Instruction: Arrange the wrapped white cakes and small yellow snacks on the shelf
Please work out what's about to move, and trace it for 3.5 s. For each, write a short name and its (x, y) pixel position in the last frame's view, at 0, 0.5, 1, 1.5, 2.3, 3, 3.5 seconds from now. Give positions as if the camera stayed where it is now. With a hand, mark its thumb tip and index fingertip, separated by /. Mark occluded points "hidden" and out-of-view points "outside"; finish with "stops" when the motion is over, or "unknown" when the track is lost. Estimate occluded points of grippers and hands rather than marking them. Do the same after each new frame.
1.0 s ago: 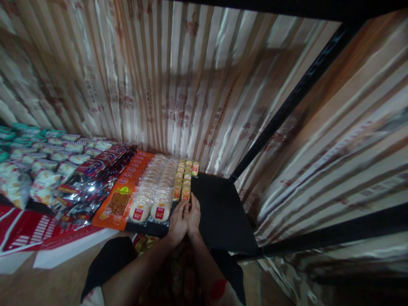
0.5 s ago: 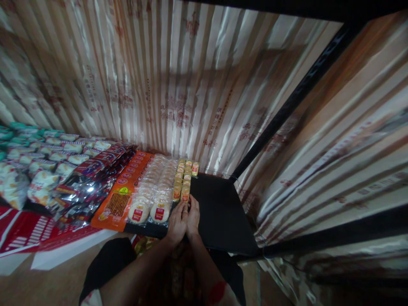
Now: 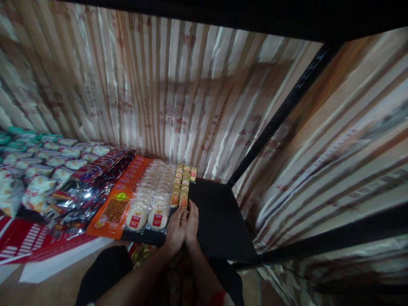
small yellow snack packet: hidden hidden hidden hidden hidden (182, 271) (185, 251)
left hand: (184, 216)/(185, 209) (186, 241)/(189, 231) (183, 290)/(190, 276) (161, 288)/(168, 286) (179, 293)/(186, 293) (174, 274)/(180, 273) (175, 261)/(182, 251)
right hand: (188, 212)/(189, 201) (189, 232)/(189, 219) (186, 276)/(181, 261) (168, 301)/(165, 281) (185, 281)/(182, 278) (183, 280)/(186, 267) (188, 262)/(189, 247)

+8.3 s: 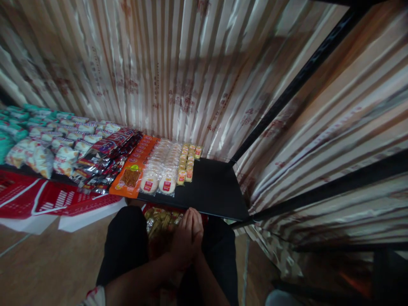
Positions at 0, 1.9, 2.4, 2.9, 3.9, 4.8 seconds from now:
small yellow snack packet: hidden (189, 225) (192, 224) (191, 216) (193, 193) (192, 182)
left hand: (199, 233)/(194, 214) (183, 224)/(188, 222) (185, 223)/(190, 218) (186, 216)/(189, 212) (189, 197)/(191, 192) (187, 190)/(190, 183)
right hand: (193, 217)/(188, 209) (191, 223)/(188, 221) (193, 230)/(191, 221) (194, 215)/(189, 211) (196, 198)/(196, 192) (195, 185)/(195, 180)

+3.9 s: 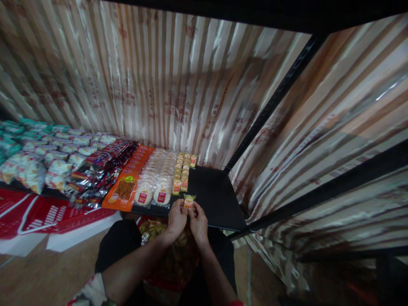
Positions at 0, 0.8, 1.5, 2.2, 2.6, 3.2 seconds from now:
small yellow snack packet: (189, 203) (187, 191) (186, 189) stops
left hand: (184, 208)/(186, 202) (182, 200)/(185, 192) (181, 199)/(183, 191) (181, 197)/(181, 191) (182, 195)/(182, 191) (183, 198)/(185, 194)
right hand: (191, 208)/(191, 202) (190, 195)/(190, 189) (187, 192)/(189, 187) (185, 192)/(187, 185) (185, 193)/(187, 185) (186, 196)/(189, 188)

